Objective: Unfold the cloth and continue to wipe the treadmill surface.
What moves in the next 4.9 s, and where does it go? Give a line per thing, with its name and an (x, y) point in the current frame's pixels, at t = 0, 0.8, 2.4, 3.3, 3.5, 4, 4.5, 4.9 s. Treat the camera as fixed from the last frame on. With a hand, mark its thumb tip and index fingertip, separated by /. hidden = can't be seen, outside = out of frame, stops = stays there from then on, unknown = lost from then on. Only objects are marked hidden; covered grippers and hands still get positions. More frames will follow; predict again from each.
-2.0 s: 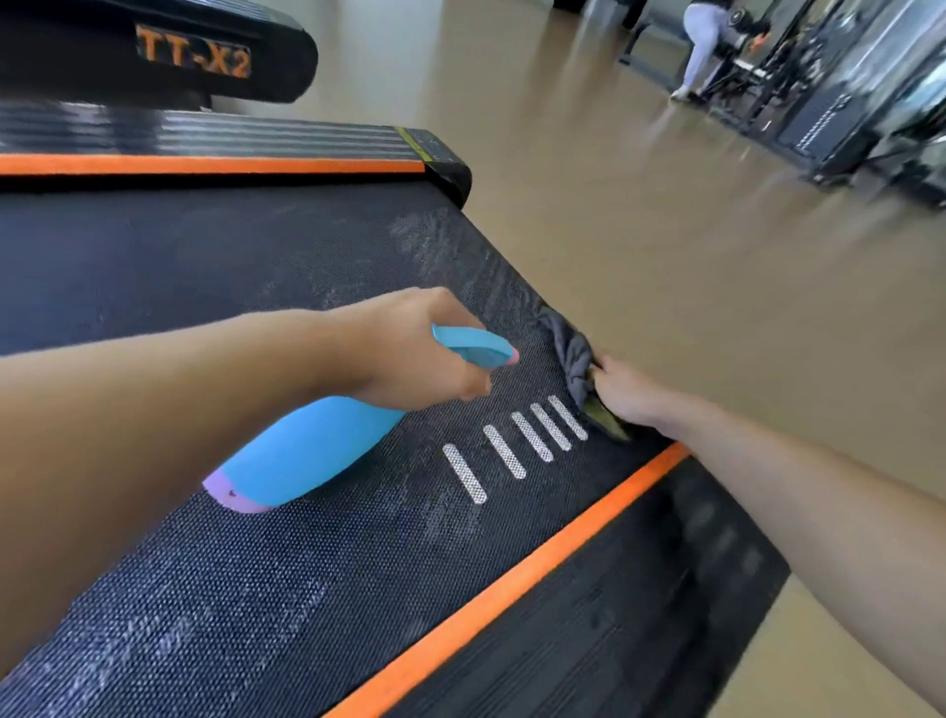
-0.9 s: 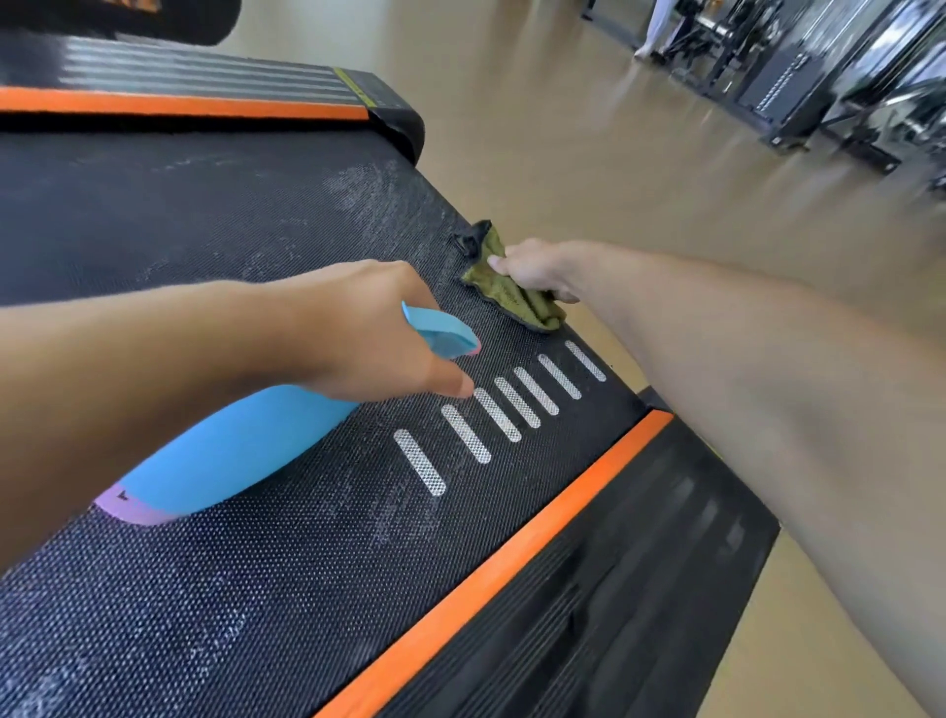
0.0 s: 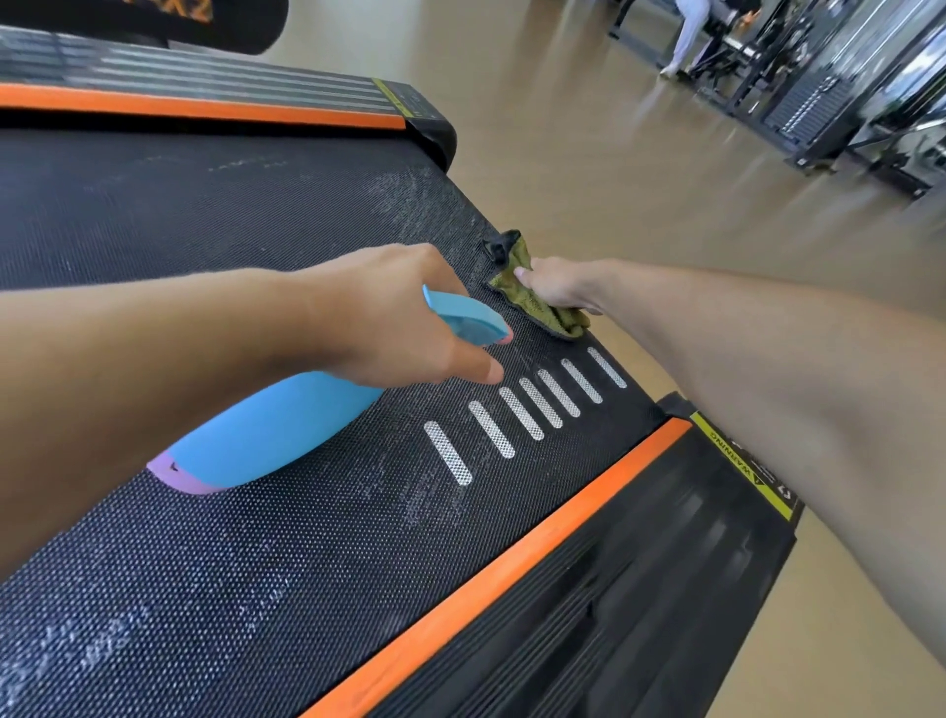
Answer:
blue spray bottle with pink base: (296, 410) (219, 385) (275, 408) outside outside hidden outside outside
olive green cloth: (529, 292) (474, 394) (586, 373) (233, 516) (261, 359) outside outside (431, 288)
left hand: (530, 368)/(479, 361) (360, 234)/(349, 222) (454, 298)/(413, 308) (145, 260)/(191, 250) outside unknown
right hand: (518, 272)/(534, 260) (485, 408)/(454, 381) (592, 370)/(610, 350) (237, 568)/(164, 510) (240, 386)/(212, 337) outside outside (409, 299)/(431, 270)

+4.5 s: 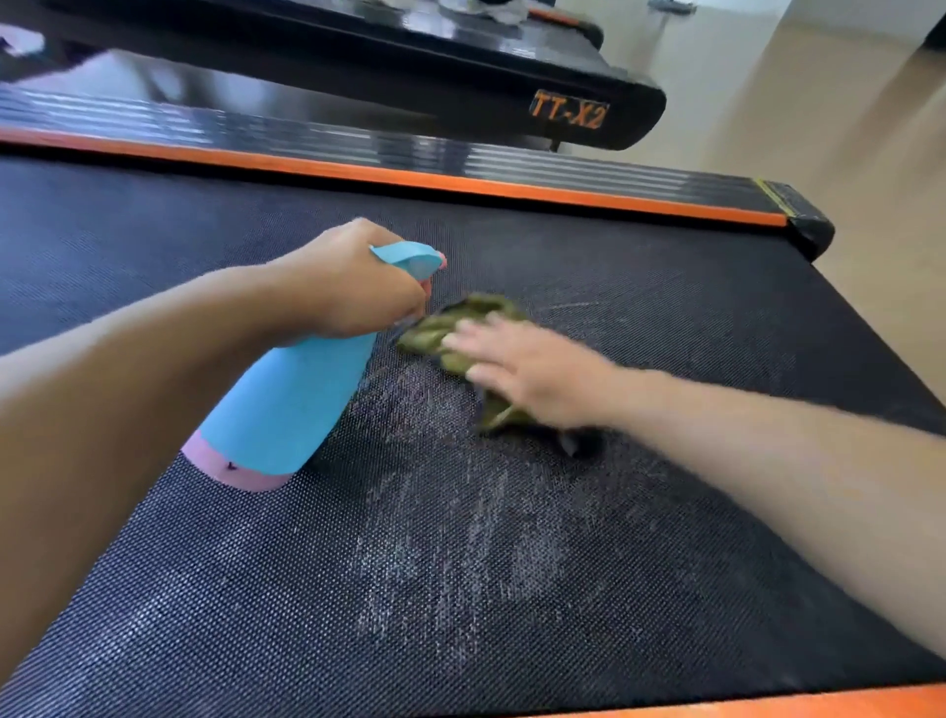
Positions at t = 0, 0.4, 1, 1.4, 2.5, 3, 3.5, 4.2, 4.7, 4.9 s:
blue spray bottle with pink base: (299, 388) (562, 416) (884, 411) (939, 418) outside (921, 369) (916, 381) outside outside outside
olive green cloth: (470, 352) (819, 387) (931, 418) outside outside outside (807, 274) (882, 368) outside (915, 536)
left hand: (418, 304)/(421, 306) (654, 308)/(658, 317) (921, 312)/(897, 314) outside/(934, 327) outside (909, 279)/(888, 289) (889, 289)/(877, 303) outside outside (872, 348)/(859, 357)
right hand: (474, 367)/(452, 332) (799, 392)/(815, 369) (918, 438)/(945, 408) (930, 462)/outside outside outside (821, 280)/(812, 265) (900, 359)/(883, 359) outside/(915, 554) (887, 570)/(855, 538)

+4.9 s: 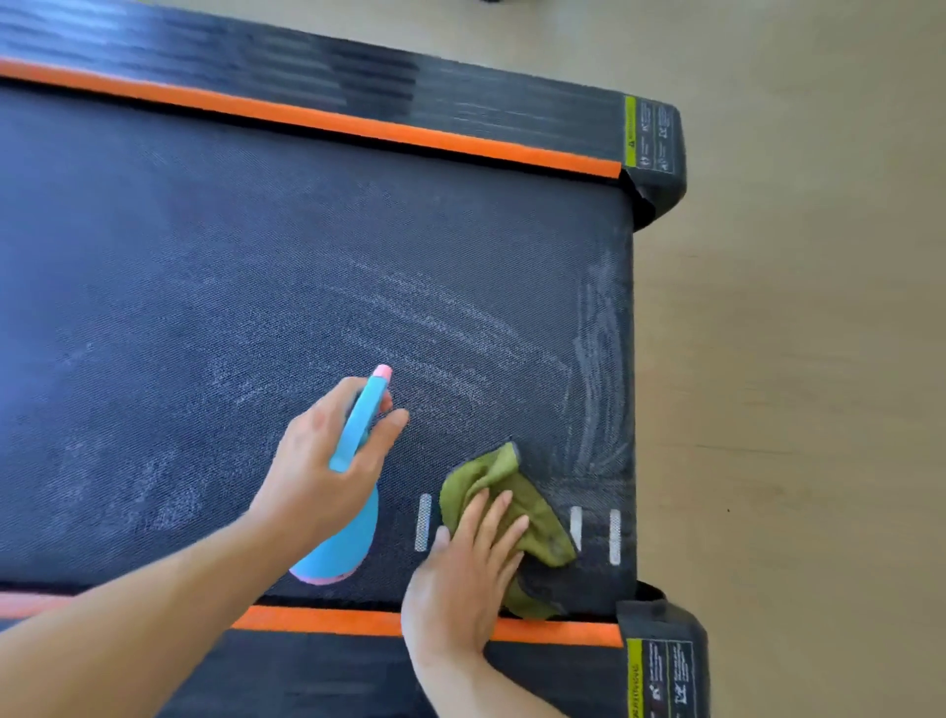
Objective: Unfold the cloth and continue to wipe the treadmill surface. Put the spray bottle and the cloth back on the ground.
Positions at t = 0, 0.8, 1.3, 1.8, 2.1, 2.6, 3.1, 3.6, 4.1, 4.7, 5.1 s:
blue spray bottle with pink base: (347, 526) (431, 393) (398, 435) (374, 528) (298, 602) outside outside outside outside outside outside
olive green cloth: (503, 511) (509, 228) (472, 369) (547, 539) (524, 549) (244, 527) outside outside outside outside outside
left hand: (401, 411)/(387, 417) (475, 259)/(458, 292) (423, 295)/(413, 319) (387, 392)/(377, 410) (251, 456)/(247, 483) outside outside outside outside outside outside
right hand: (444, 535)/(472, 502) (522, 245)/(514, 213) (465, 422)/(441, 388) (622, 589)/(541, 563) (604, 579)/(515, 566) (229, 567)/(200, 553) outside outside outside outside outside

